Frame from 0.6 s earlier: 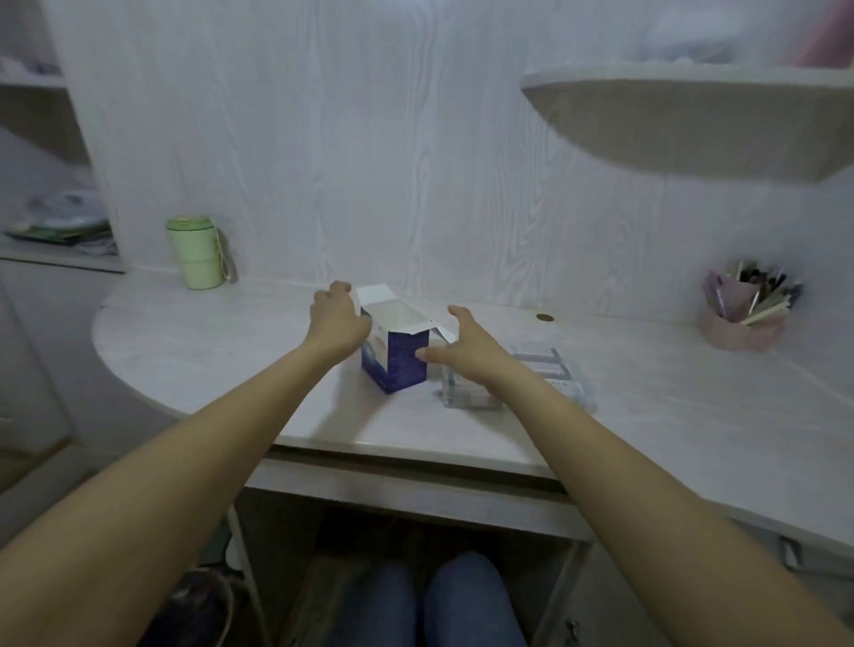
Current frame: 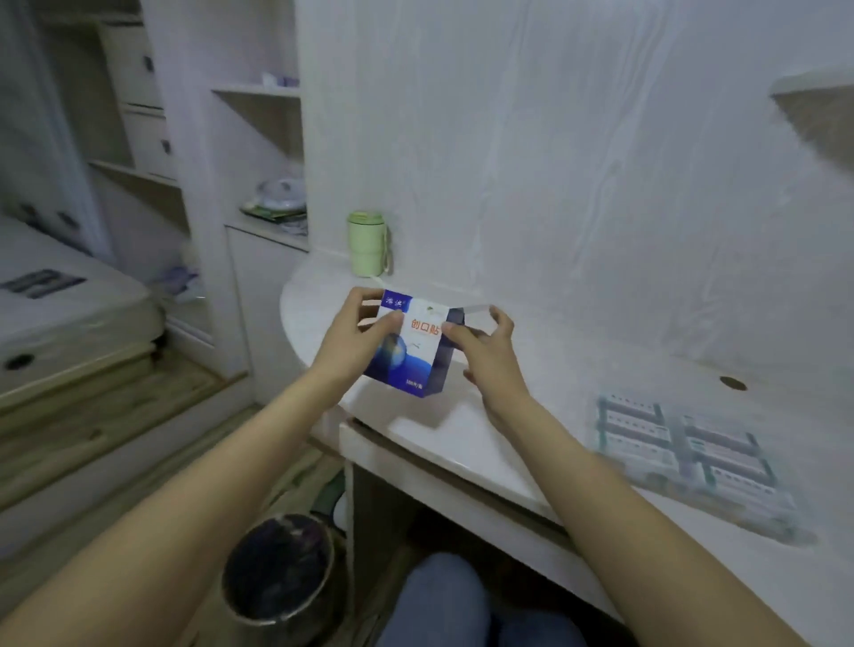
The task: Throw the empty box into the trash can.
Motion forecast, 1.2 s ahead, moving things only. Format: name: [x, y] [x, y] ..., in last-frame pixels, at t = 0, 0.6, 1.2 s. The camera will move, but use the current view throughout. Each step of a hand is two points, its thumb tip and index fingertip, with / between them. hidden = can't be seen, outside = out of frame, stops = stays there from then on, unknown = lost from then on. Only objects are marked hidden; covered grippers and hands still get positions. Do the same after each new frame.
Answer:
blue and white cardboard box: [415, 344] [195, 466] [264, 556]
left hand: [397, 311]/[390, 294] [181, 446]/[172, 429] [254, 545]/[247, 536]
right hand: [445, 325]/[486, 305] [221, 436]/[226, 428] [283, 522]/[293, 524]

